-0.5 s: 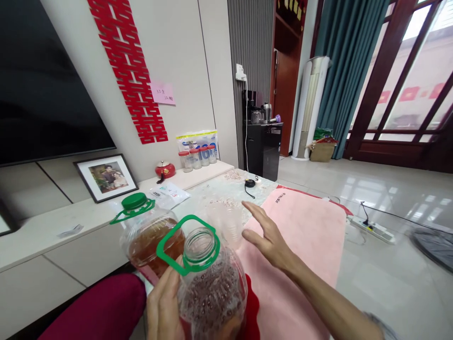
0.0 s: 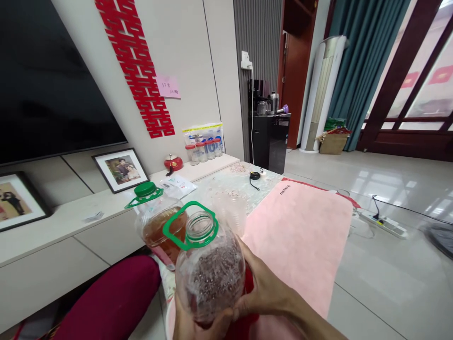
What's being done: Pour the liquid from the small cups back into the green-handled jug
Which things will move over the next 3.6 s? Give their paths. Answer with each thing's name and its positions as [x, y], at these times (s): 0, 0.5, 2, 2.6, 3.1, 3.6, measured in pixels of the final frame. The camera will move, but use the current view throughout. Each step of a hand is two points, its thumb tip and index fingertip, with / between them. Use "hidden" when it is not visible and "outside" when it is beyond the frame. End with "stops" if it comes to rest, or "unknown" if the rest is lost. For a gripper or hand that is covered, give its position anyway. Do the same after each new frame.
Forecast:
clear green-handled jug with foamy liquid: [210, 274] [209, 258] [218, 267] [217, 254] [214, 265] [218, 268]
right hand: outside/[228, 228] [235, 334]/[232, 215] [239, 326]/[231, 230] [241, 314]/[238, 218] [238, 328]/[234, 227] [256, 280]/[249, 246]

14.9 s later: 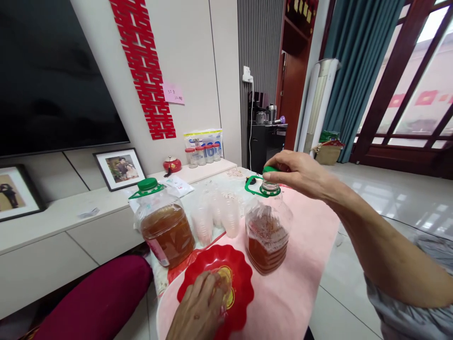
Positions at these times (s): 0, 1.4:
left hand: [203, 306]/[223, 283] [286, 268]/[246, 239]
right hand: [265, 175]/[266, 175] [294, 246]/[280, 214]

